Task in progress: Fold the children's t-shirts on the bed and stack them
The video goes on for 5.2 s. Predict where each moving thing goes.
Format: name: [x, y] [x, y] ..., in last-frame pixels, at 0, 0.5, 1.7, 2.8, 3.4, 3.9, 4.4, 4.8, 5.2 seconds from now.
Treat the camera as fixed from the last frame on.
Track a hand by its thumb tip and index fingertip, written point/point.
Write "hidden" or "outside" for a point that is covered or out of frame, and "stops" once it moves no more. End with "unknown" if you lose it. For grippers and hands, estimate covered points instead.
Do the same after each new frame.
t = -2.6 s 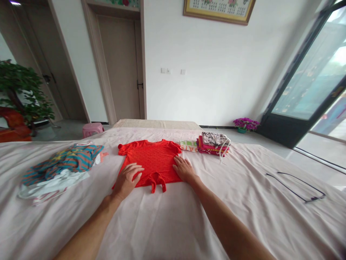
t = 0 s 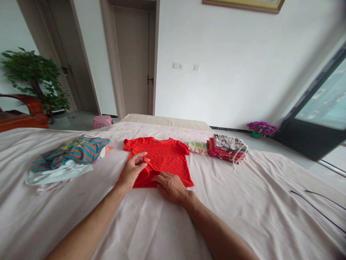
left hand: [149, 163]/[147, 154] [144, 162]/[141, 153] [147, 173]/[143, 178] [142, 182]/[154, 178] [142, 182]/[149, 180] [144, 181]/[148, 180] [151, 172]/[146, 179] [154, 180]/[154, 168] [143, 161]/[144, 159]
right hand: [158, 185]/[152, 182] [158, 184]/[153, 180] [159, 182]/[154, 181] [164, 180]/[162, 165] [169, 185]/[159, 176] [167, 179]/[160, 178] [173, 182]/[164, 184] [162, 183]/[161, 170] [169, 167]/[169, 165]

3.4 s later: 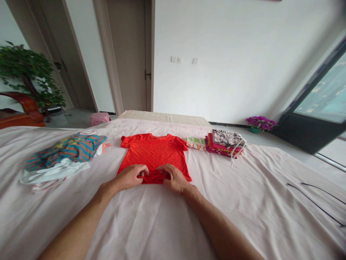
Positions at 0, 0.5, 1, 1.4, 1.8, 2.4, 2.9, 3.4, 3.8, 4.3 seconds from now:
left hand: [139, 178]/[146, 176] [142, 178]/[146, 177] [148, 169]/[143, 176] [152, 176]/[152, 164] [140, 157]/[142, 156] [122, 140]/[120, 140] [126, 138]/[124, 140] [143, 130]/[139, 129] [139, 152]/[135, 152] [121, 170]/[123, 169]
right hand: [167, 181]/[157, 172] [165, 175]/[158, 174] [171, 178]/[162, 180] [159, 179]/[159, 166] [167, 163]/[167, 161] [166, 150]/[168, 143] [167, 149]/[168, 143] stops

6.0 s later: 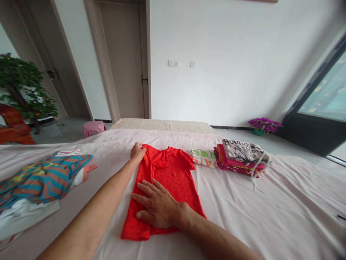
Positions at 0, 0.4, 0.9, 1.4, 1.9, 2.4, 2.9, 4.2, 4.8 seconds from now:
red children's t-shirt: [165, 186] [166, 188] [162, 193] [164, 190] [159, 192] [158, 191] [153, 190] [154, 191] [151, 193]
left hand: [145, 149]/[143, 145] [151, 151]/[150, 145] [162, 169]/[162, 159] [158, 165]/[160, 157] [153, 155]/[152, 155] [150, 148]/[147, 140] unknown
right hand: [137, 217]/[132, 196] [135, 220]/[133, 196] [163, 172]/[160, 172] [190, 156]/[190, 155] [168, 160]/[169, 161] [192, 201]/[181, 190] [162, 216]/[154, 208] [166, 190]/[168, 191] [165, 204]/[165, 208]

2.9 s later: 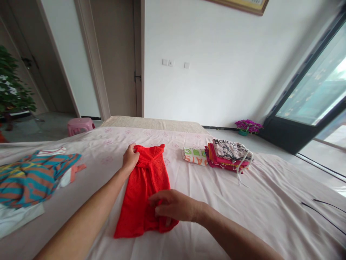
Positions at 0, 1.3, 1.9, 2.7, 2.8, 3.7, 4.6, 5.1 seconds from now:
red children's t-shirt: [148, 188] [148, 189] [145, 190] [145, 191] [145, 190] [147, 190] [144, 201] [144, 204]
right hand: [157, 212]/[149, 205] [160, 188]/[162, 189] [159, 201]/[159, 205] [157, 229]/[153, 219] [154, 245]/[151, 230] [172, 223]/[162, 222] [165, 190]/[163, 188] [161, 188]/[162, 192]

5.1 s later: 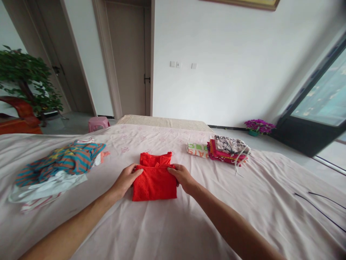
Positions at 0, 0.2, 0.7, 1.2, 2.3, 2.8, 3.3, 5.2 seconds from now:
red children's t-shirt: [155, 178] [155, 178] [155, 176] [155, 175] [155, 175] [154, 172] [155, 173] [200, 146]
left hand: [144, 168]/[144, 169] [140, 170]/[140, 167] [150, 191]/[153, 172] [135, 194]/[144, 193] [153, 164]/[156, 159] [146, 171]/[141, 163] [147, 171]/[140, 170] [153, 170]/[147, 164]
right hand: [168, 169]/[169, 172] [171, 172]/[171, 169] [160, 186]/[157, 170] [174, 193]/[168, 192] [157, 162]/[157, 152] [163, 172]/[163, 163] [164, 174]/[167, 163] [198, 147]/[198, 146]

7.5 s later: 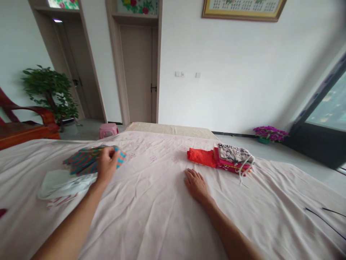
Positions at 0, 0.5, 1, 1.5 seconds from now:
teal and orange striped t-shirt: [93, 159] [159, 174] [156, 180] [160, 181]
left hand: [122, 151]/[121, 153] [135, 174]/[133, 169] [124, 175]/[124, 171] [133, 179]/[135, 178]
right hand: [187, 179]/[185, 172] [188, 177]/[185, 174] [190, 191]/[185, 190] [181, 185]/[179, 180]

